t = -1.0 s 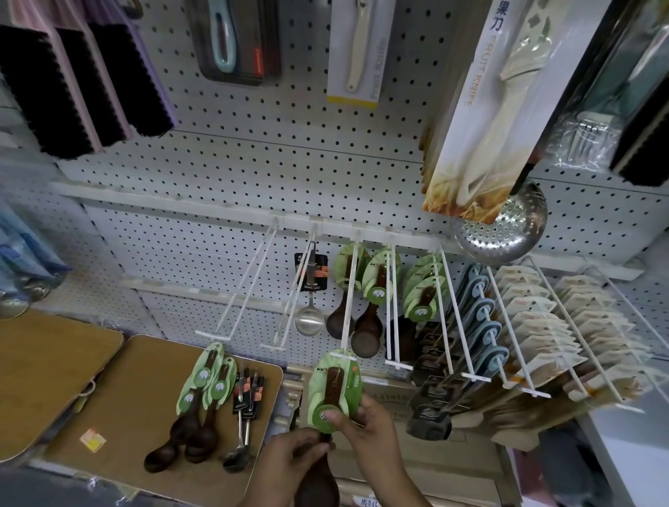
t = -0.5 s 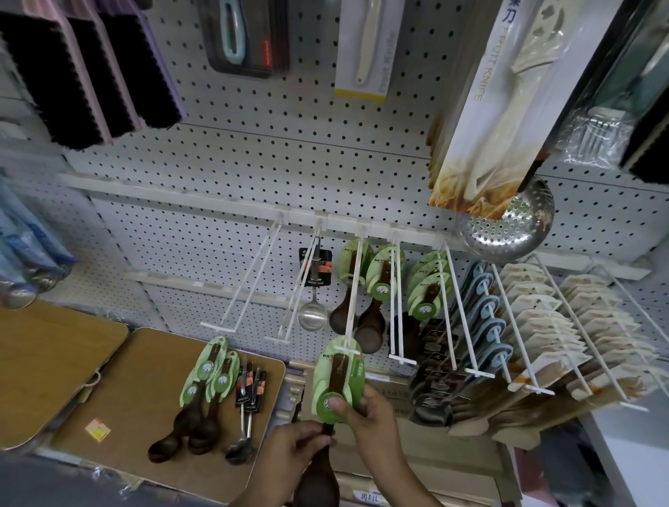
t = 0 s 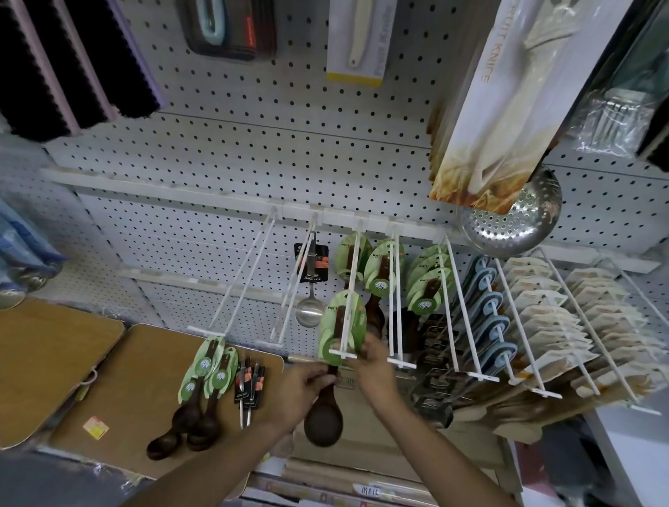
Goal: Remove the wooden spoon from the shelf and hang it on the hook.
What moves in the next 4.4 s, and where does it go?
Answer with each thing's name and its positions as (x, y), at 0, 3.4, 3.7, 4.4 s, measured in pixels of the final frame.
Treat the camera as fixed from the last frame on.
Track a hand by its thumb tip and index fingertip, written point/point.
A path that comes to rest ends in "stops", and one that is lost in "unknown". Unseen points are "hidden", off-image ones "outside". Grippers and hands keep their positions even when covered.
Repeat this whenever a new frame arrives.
wooden spoon with green card: (332, 365) (345, 301) stops
left hand: (335, 373)/(337, 376) (378, 328)/(376, 315) (335, 359)/(339, 339) (180, 431)/(181, 395)

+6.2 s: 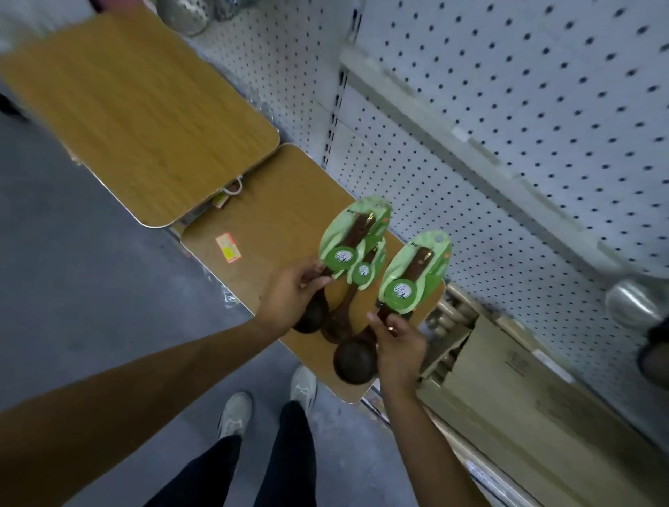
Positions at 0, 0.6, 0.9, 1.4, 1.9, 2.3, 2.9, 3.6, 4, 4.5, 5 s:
wooden spoon with green card: (389, 307) outside outside outside outside outside outside outside outside outside outside
wooden spoon with green card: (331, 271) outside outside outside outside outside outside outside outside outside outside
left hand: (328, 281)/(328, 279) outside outside outside outside outside outside outside outside outside outside
right hand: (368, 315)/(376, 335) outside outside outside outside outside outside outside outside outside outside

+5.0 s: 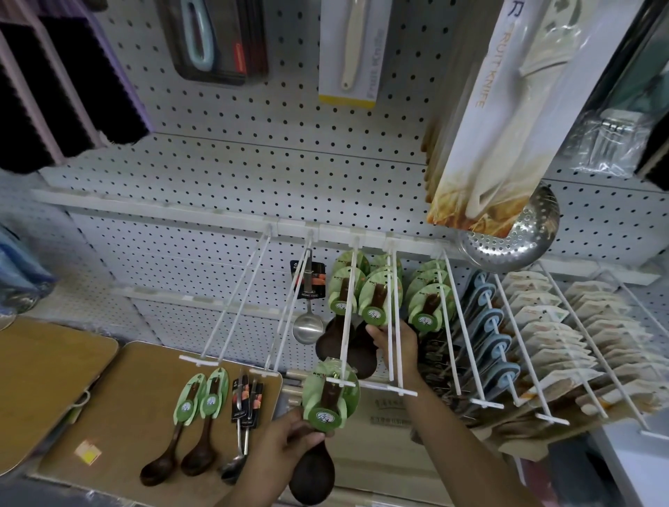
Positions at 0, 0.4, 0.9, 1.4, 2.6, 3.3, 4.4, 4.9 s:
wooden spoon with green card: (321, 431) (317, 425) (323, 425) (334, 435) (328, 455) (333, 440) (336, 460) (332, 442)
left hand: (318, 439)/(325, 423) (319, 431)/(324, 419) (322, 432)/(331, 415) (334, 441)/(334, 427) (329, 465)/(336, 482) (333, 446)/(341, 463) (338, 470)/(351, 481) (332, 453)/(345, 461)
right hand: (371, 332)/(383, 338) (372, 338)/(371, 333) (376, 359)/(373, 353) (334, 420)/(339, 397) (330, 426)/(335, 407) (332, 409)/(339, 399) (361, 403)/(356, 434) (335, 409)/(336, 397)

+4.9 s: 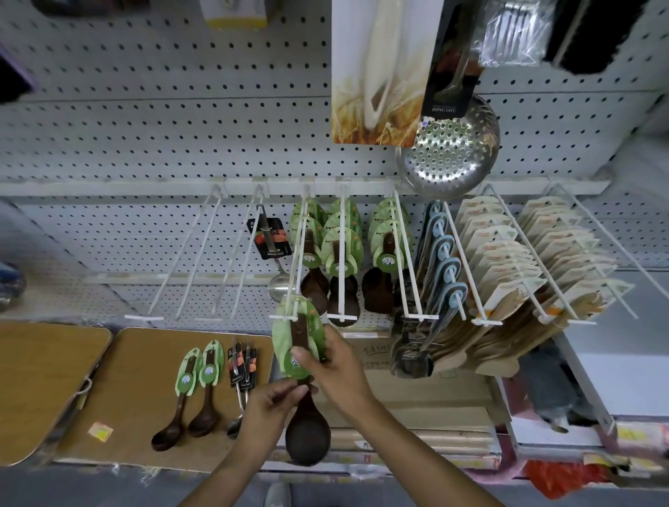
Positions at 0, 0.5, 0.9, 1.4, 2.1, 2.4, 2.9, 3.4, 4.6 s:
wooden spoon with green card: (302, 379) (309, 324) (311, 303) (310, 280) stops
wooden spoon with green card: (208, 387) (208, 387) (208, 387) (208, 387) (208, 387) (208, 387) (208, 387) (205, 386) (155, 395)
wooden spoon with green card: (182, 395) (182, 395) (182, 395) (182, 395) (182, 395) (182, 395) (182, 395) (180, 395) (122, 419)
left hand: (304, 389)/(315, 393) (306, 328)/(309, 329) (304, 313)/(310, 312) (292, 319)/(292, 307) (201, 403)/(200, 374) (144, 434)/(146, 411) (119, 441)/(126, 431) (174, 403)/(169, 403) (114, 431)/(105, 443)
right hand: (295, 348)/(299, 338) (292, 293)/(309, 279) (306, 280)/(309, 264) (307, 312)/(323, 300) (231, 392)/(219, 366) (176, 417)/(171, 393) (168, 428)/(169, 415) (190, 394)/(202, 398) (138, 422)/(156, 401)

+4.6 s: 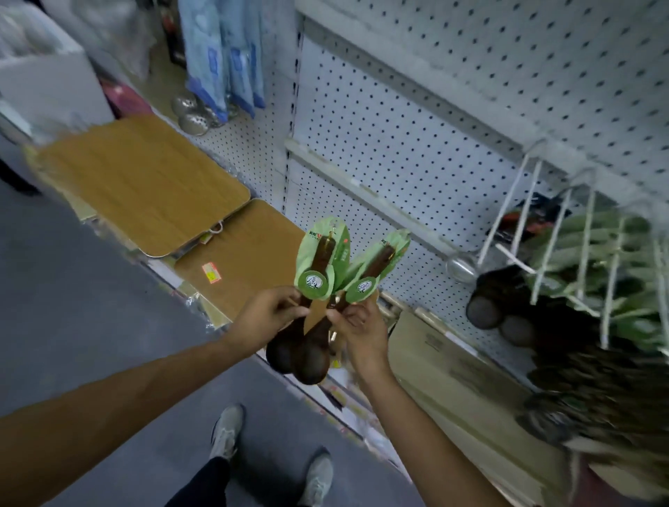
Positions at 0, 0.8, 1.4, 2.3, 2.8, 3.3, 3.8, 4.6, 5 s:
wooden spoon with green card: (348, 300) (532, 440) (556, 432) (564, 357) (576, 332) stops
wooden spoon with green card: (307, 300) (475, 400) (489, 396) (477, 401) (489, 402) (508, 404) (508, 383) (521, 328) (530, 313)
left hand: (309, 310)/(296, 314) (478, 412)/(513, 407) (500, 415)/(512, 402) (487, 423)/(497, 401) (495, 421)/(511, 406) (511, 420)/(521, 401) (504, 396)/(516, 398) (522, 346)/(519, 349) (514, 348)/(521, 328)
right hand: (329, 316)/(344, 305) (529, 451)/(540, 432) (552, 441)/(561, 421) (558, 365)/(568, 349) (559, 409)/(567, 385) (551, 397)/(554, 380) (548, 371)/(551, 358) (556, 324)/(558, 326) (554, 360)/(559, 346)

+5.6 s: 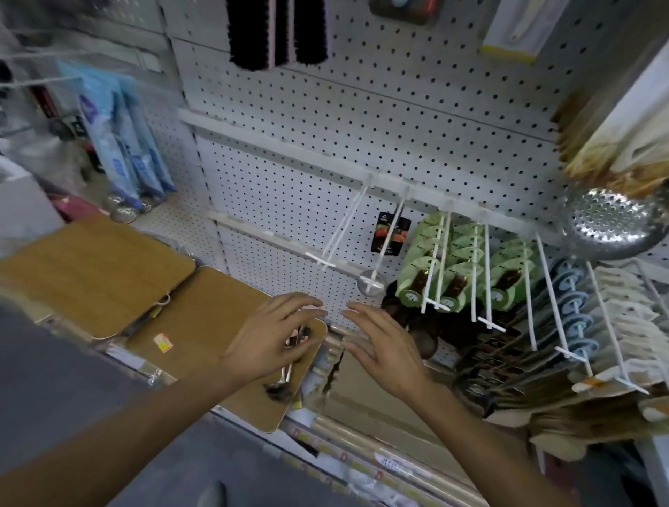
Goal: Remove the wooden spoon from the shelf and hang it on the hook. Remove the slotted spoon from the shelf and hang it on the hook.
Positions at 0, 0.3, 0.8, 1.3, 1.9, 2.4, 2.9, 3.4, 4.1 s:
metal slotted spoon with black card: (291, 361) (291, 361) (291, 361) (286, 365) (260, 363) (302, 388) (357, 395) (346, 384) (356, 338)
metal slotted spoon with black card: (284, 354) (284, 354) (284, 354) (281, 357) (247, 355) (258, 374) (305, 398) (285, 392) (300, 379)
left hand: (320, 336)/(326, 311) (256, 343)/(262, 321) (249, 357)/(253, 345) (279, 366)/(276, 361) (242, 375)/(235, 353) (259, 396)/(247, 386) (304, 414)/(309, 414) (281, 404)/(280, 405) (301, 389)/(306, 384)
right hand: (343, 340)/(344, 311) (294, 342)/(296, 319) (283, 362)/(288, 351) (277, 370)/(274, 375) (254, 377)/(254, 371) (296, 412)/(296, 403) (353, 418)/(359, 412) (336, 405)/(341, 400) (341, 349)/(352, 350)

